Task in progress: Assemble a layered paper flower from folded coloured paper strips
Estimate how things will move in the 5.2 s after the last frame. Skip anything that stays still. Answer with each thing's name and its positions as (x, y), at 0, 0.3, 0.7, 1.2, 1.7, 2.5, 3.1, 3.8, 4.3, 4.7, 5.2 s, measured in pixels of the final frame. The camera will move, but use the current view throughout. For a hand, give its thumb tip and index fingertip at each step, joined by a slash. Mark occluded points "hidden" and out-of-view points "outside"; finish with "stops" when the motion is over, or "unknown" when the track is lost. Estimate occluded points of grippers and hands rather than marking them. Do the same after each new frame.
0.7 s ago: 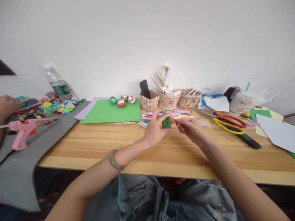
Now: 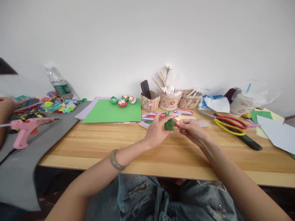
layered paper flower with green leaves: (170, 123) (169, 122) (169, 122) (170, 124) (171, 126) (171, 125) (171, 123) (170, 130) stops
left hand: (171, 131)/(175, 117) (172, 130)/(172, 114) (172, 130)/(172, 115) (172, 131)/(174, 117) (172, 133)/(177, 118) (172, 132)/(175, 118) (176, 131)/(175, 117) (167, 118)/(175, 127) (165, 118)/(179, 127) (161, 113)/(175, 122) (167, 117)/(176, 124)
right hand: (175, 121)/(171, 120) (178, 118)/(176, 123) (176, 120)/(173, 121) (175, 121)/(173, 124) (175, 121)/(172, 122) (175, 121)/(179, 127) (178, 118)/(177, 124) (175, 123)/(172, 124) (181, 118)/(180, 122) (176, 122)/(172, 120) (174, 124)/(173, 125)

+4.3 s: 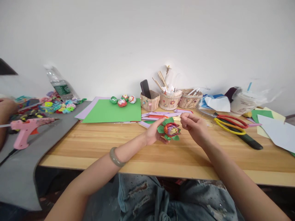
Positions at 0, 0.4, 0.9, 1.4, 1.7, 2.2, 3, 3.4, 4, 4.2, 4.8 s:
layered paper flower with green leaves: (170, 130) (169, 125) (169, 128) (167, 122) (167, 124) (168, 120) (165, 120) (167, 122) stops
left hand: (165, 118)/(179, 127) (161, 112)/(175, 122) (167, 116)/(176, 124) (162, 119)/(171, 118) (163, 114)/(170, 121) (172, 125)/(169, 114) (174, 130)/(163, 112) (173, 131)/(167, 113) stops
right hand: (181, 117)/(180, 122) (176, 121)/(172, 120) (174, 124)/(173, 124) (174, 125)/(172, 118) (172, 129)/(169, 119) (179, 123)/(176, 118) (172, 123)/(171, 123) (171, 123)/(171, 126) stops

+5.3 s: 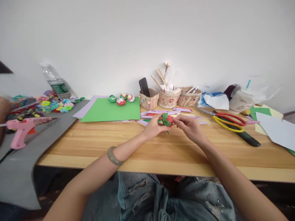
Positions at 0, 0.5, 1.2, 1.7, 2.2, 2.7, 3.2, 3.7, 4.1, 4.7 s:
left hand: (172, 129)/(170, 118) (171, 129)/(170, 116) (171, 130)/(167, 115) (172, 131)/(169, 116) (173, 131)/(168, 115) (172, 133)/(168, 116) (175, 130)/(169, 117) (172, 127)/(165, 116) (172, 127)/(166, 117) (170, 128)/(167, 111)
right hand: (173, 120)/(173, 125) (173, 122)/(171, 124) (172, 123)/(172, 124) (172, 123)/(172, 124) (172, 123)/(172, 124) (170, 126)/(173, 127) (173, 120)/(173, 121) (176, 120)/(174, 121) (175, 121)/(174, 122) (178, 116)/(175, 119)

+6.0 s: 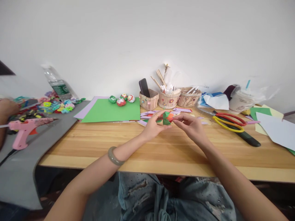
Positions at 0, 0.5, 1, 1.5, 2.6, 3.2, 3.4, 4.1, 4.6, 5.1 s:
left hand: (173, 127)/(169, 110) (173, 128)/(170, 112) (173, 127)/(170, 111) (171, 127)/(170, 112) (174, 131)/(173, 116) (173, 131)/(173, 115) (173, 130)/(172, 114) (172, 126)/(168, 111) stops
right hand: (173, 120)/(172, 120) (173, 121)/(172, 122) (173, 121)/(172, 121) (172, 120)/(172, 123) (171, 125)/(176, 126) (171, 124)/(175, 126) (171, 123)/(174, 124) (173, 121)/(173, 121) (177, 120)/(176, 121) (176, 121)/(172, 120)

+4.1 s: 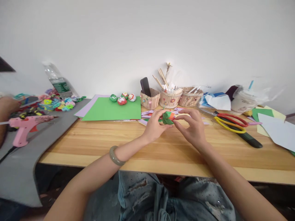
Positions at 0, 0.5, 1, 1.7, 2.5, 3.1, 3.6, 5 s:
left hand: (174, 125)/(170, 111) (173, 125)/(168, 110) (173, 125)/(169, 110) (169, 126)/(175, 114) (174, 123)/(167, 104) (177, 127)/(171, 107) stops

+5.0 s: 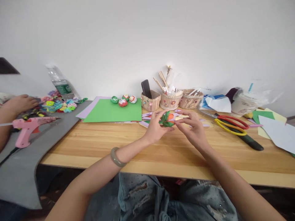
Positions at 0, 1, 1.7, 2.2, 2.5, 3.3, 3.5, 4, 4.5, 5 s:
layered paper flower with green leaves: (168, 119) (168, 121) (168, 121) (166, 118) (165, 117) (165, 116) (165, 117) (170, 121) (174, 128) (176, 126)
left hand: (176, 129)/(170, 110) (177, 131)/(172, 113) (176, 132)/(171, 113) (174, 127)/(163, 111) (175, 126)/(163, 111) (172, 126)/(162, 111) (173, 125)/(162, 110) (165, 113)/(175, 116) (168, 120)/(175, 117) (170, 130)/(175, 120)
right hand: (176, 122)/(173, 124) (173, 126)/(174, 127) (173, 125)/(174, 127) (180, 119)/(176, 117) (176, 125)/(172, 123) (178, 121)/(173, 119) (176, 124)/(171, 121) (187, 117)/(181, 116) (178, 120)/(174, 119) (180, 117)/(176, 118)

